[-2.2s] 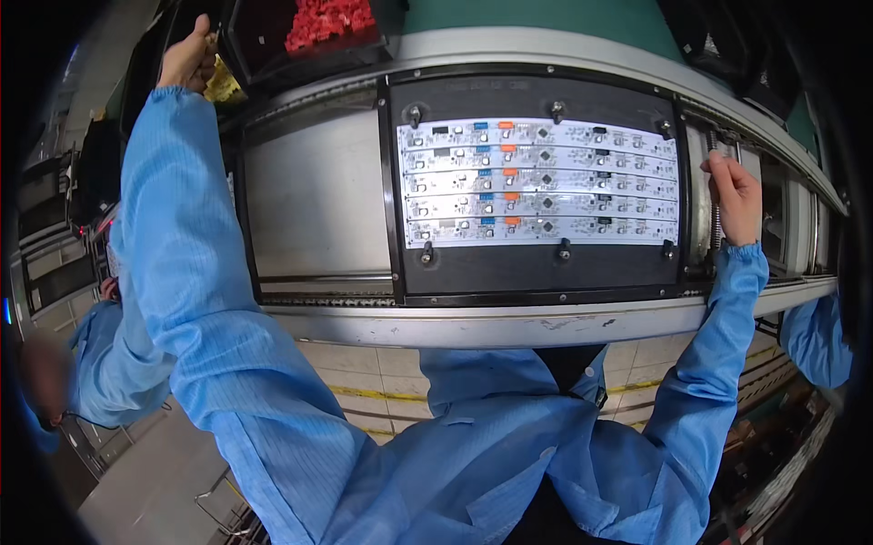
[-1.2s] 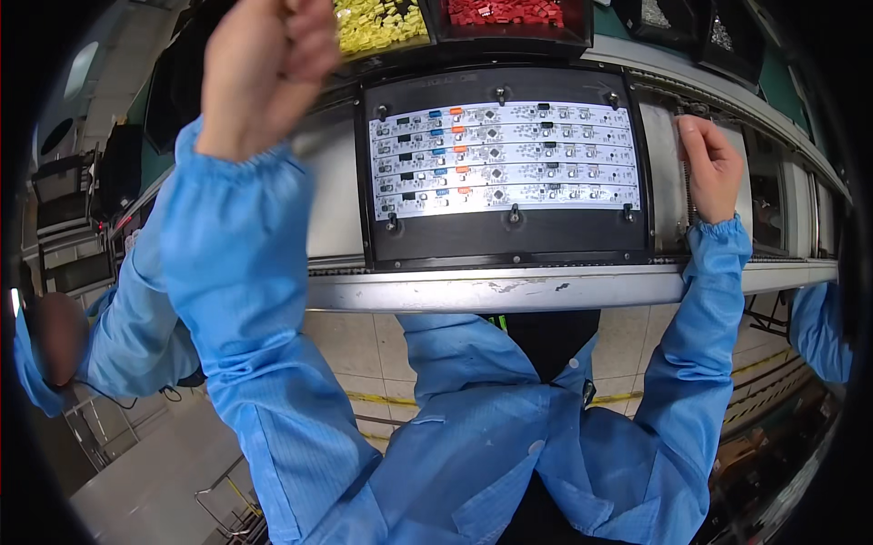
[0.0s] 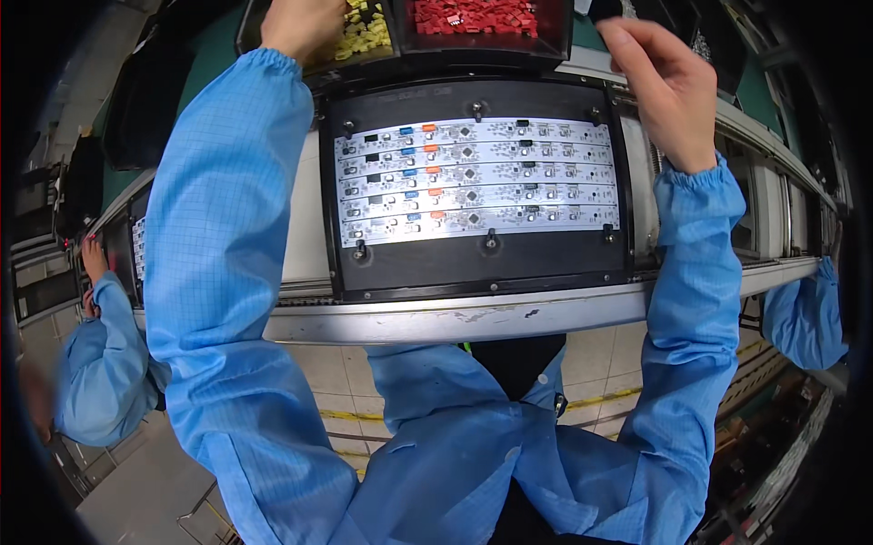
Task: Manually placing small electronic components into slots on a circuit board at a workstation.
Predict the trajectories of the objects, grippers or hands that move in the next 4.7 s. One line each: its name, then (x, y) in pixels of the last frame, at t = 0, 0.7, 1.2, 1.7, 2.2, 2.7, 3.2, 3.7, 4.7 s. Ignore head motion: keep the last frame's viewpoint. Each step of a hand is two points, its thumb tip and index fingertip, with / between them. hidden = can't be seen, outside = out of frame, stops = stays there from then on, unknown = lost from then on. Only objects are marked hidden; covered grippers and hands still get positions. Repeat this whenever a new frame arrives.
left hand: outside/(337, 1) outside (306, 145)/(294, 152) (341, 206)/(325, 212) (349, 181)/(364, 166) (553, 115)/(567, 164) outside outside (438, 124)/(445, 104)
right hand: (613, 42)/(602, 25) (482, 12)/(489, 10) (472, 11)/(470, 13) outside (606, 138)/(592, 123) (588, 178)/(583, 160) (589, 142)/(584, 124) (587, 139)/(581, 125) (543, 142)/(508, 123)

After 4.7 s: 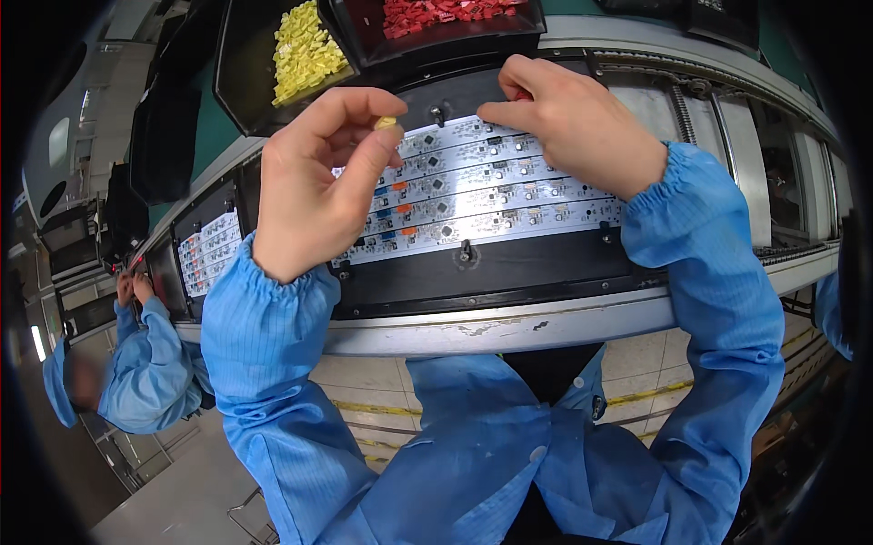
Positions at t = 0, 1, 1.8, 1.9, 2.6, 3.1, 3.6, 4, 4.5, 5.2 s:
small yellow connector: (386, 123) hidden hidden hidden (512, 117) (538, 109) stops
left hand: (392, 132)/(399, 108) (506, 104)/(510, 93) (504, 104)/(516, 99) (500, 108)/(518, 102) (498, 103)/(515, 98) (394, 160)/(411, 144) (339, 188)/(343, 175) (337, 195)/(339, 182) (337, 198)/(341, 184) (241, 80)/(255, 63)
right hand: (539, 124)/(494, 109) (585, 93)/(571, 79) unknown

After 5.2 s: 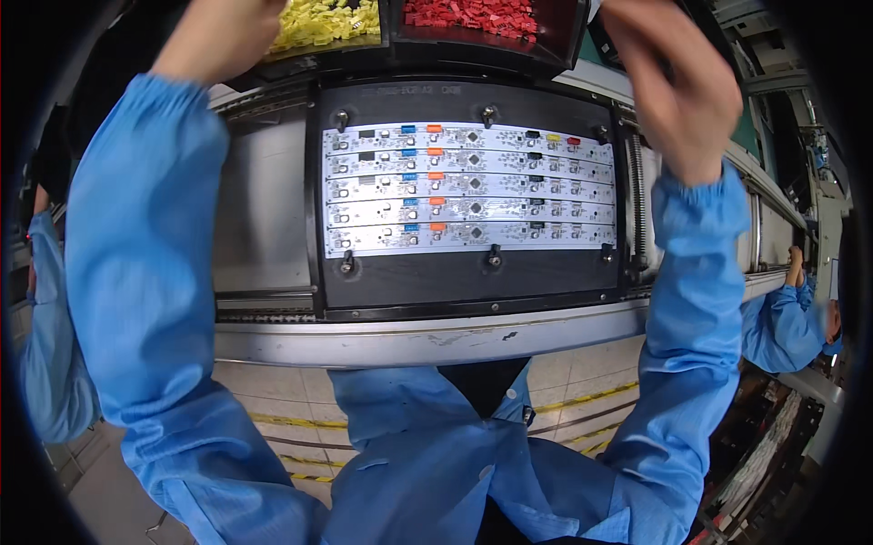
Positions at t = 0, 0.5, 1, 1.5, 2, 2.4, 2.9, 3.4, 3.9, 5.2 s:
small yellow connector: hidden hidden hidden hidden hidden hidden (518, 108) (533, 125) (547, 141) hidden
small red connector: hidden hidden hidden (602, 154) (600, 152) (598, 150) (596, 147) (587, 162) stops
left hand: outside (315, 13)/(332, 2) outside (501, 149)/(508, 137) (530, 157)/(540, 146) (531, 142)/(537, 133) (516, 113)/(517, 109) (528, 125)/(530, 118) (535, 141)/(542, 131) (560, 155)/(567, 150)
right hand: (610, 30)/(594, 8) (467, 7)/(464, 3) outside (609, 159)/(593, 145) (602, 162)/(583, 149) (605, 157)/(587, 142) (603, 155)/(592, 146) (597, 164)/(591, 153) (594, 166)/(591, 157) (628, 146)/(623, 131)

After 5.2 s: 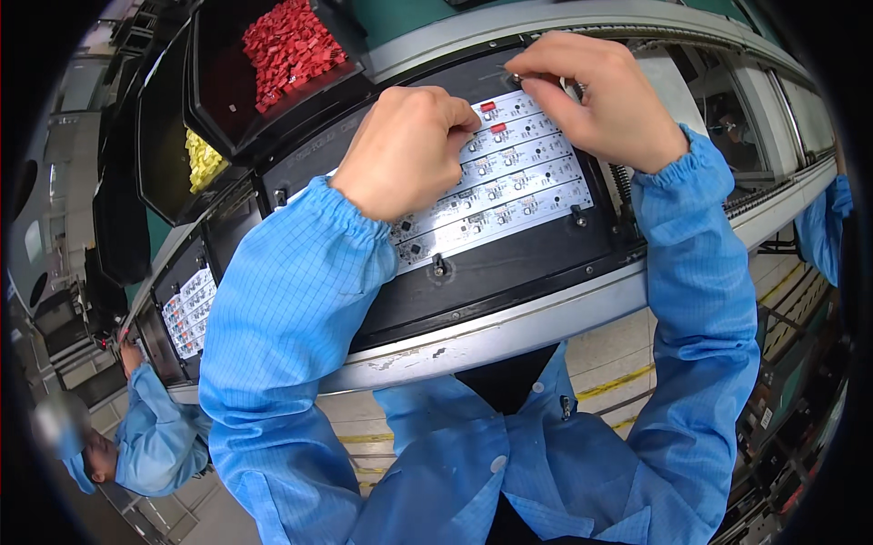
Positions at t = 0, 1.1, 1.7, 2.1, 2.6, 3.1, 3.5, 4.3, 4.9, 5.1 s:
small yellow connector: hidden hidden hidden hidden hidden (210, 138) (230, 181) hidden hidden hidden
left hand: (459, 133)/(472, 122) (465, 138)/(485, 121) (146, 150)/(144, 135) (226, 142)/(217, 128) (238, 115)/(236, 102) (207, 138)/(222, 111) (231, 187)/(241, 168) (457, 155)/(469, 143) (456, 164)/(468, 150) (457, 165)/(469, 151)
right hand: (537, 81)/(519, 66) (533, 76)/(517, 55) (534, 75)/(520, 58) (579, 94)/(589, 63) (559, 92)/(561, 54) (364, 25)/(358, 16) (336, 35)/(334, 22) (534, 101)/(516, 82) (535, 95)/(514, 75) (533, 94)/(516, 78)

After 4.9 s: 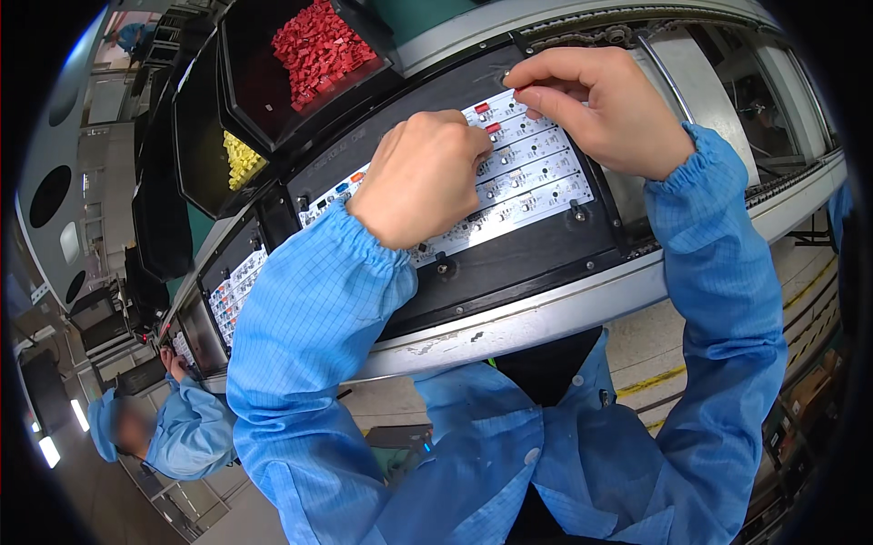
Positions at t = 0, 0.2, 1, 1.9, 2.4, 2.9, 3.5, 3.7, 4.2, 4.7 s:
small red connector: (517, 94) (518, 92) hidden hidden (529, 114) (540, 132) (544, 132) (545, 132) (547, 129) (530, 140)
left hand: (465, 169)/(478, 155) (466, 170)/(478, 155) (469, 161)/(483, 147) (254, 137)/(253, 129) (256, 147)/(257, 145) (258, 151)/(259, 149) (256, 133)/(256, 127) (236, 124)/(236, 119) (223, 152)/(216, 140) (388, 250)/(400, 222)
right hand: (531, 96)/(510, 78) (529, 95)/(513, 81) (537, 102)/(519, 86) (552, 127)/(529, 121) (558, 123)/(535, 111) (559, 132)/(539, 121) (560, 132)/(549, 122) (562, 129)/(552, 121) (570, 124)/(556, 118) (519, 73)/(502, 61)

